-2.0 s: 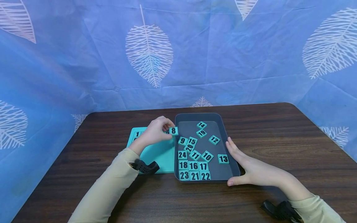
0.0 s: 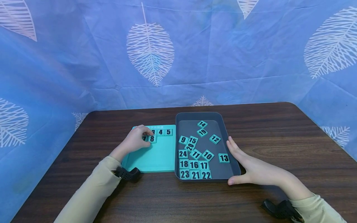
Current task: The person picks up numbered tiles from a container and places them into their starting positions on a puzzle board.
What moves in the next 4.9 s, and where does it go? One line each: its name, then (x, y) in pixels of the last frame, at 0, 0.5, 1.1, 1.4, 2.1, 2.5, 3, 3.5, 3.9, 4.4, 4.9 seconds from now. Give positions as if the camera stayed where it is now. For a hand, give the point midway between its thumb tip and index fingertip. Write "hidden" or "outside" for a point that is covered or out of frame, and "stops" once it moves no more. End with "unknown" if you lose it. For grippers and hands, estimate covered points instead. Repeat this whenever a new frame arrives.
teal number 9 tile: (183, 140) (183, 140) (183, 140) (183, 140) (183, 140) (183, 140) (183, 140) (183, 140) (186, 137) (181, 129) (164, 134)
left hand: (156, 139) (156, 140) (160, 136) (170, 130) (190, 133) (192, 137) (191, 140) (191, 141) (193, 137) (188, 129) (172, 134)

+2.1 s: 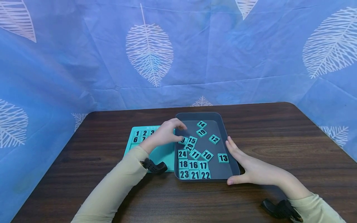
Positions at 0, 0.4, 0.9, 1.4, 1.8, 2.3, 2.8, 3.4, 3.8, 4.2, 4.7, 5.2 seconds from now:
teal number 9 tile: (182, 141) (182, 141) (182, 141) (183, 140) (185, 137) (180, 129) (164, 134) (160, 139) stops
left hand: (189, 134) (192, 138) (190, 140) (191, 141) (192, 137) (187, 129) (171, 134) (168, 139) (167, 139) (167, 139) (166, 139) (169, 126)

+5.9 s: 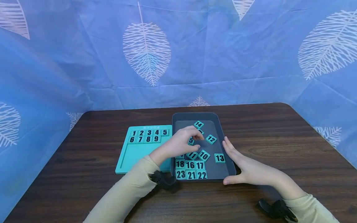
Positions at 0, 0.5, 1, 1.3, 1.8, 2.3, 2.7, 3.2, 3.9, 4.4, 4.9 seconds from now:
teal number 10 tile: (204, 155) (204, 155) (205, 155) (204, 155) (202, 148) (193, 142) (180, 138) (166, 134) (165, 139) stops
left hand: (206, 143) (210, 151) (210, 155) (209, 154) (208, 148) (198, 142) (186, 138) (171, 134) (170, 139) stops

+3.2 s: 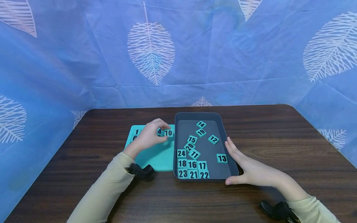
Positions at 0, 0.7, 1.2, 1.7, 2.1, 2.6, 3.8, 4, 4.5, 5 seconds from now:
left hand: (174, 133) (173, 139) (173, 139) (172, 138) (172, 137) (185, 138) (209, 145) (210, 148) (208, 142) (204, 151)

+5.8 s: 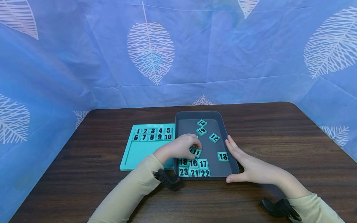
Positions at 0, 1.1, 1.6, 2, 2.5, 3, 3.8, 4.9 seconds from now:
teal number 11 tile: (196, 152) (176, 136) (159, 137) (148, 140) (140, 143) (136, 145) stops
left hand: (203, 153) (182, 136) (165, 138) (155, 141) (146, 143) (142, 144) stops

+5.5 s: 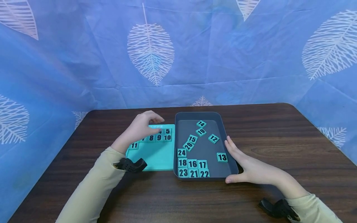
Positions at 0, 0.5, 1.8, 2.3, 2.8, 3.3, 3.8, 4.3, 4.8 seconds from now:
teal number 12 tile: (213, 139) (213, 139) (213, 139) (215, 140) (216, 138) (218, 130) (204, 127) (185, 131) (170, 136)
left hand: (167, 126) (202, 120) (220, 134) (220, 139) (221, 138) (222, 131) (209, 127) (191, 132) (174, 136)

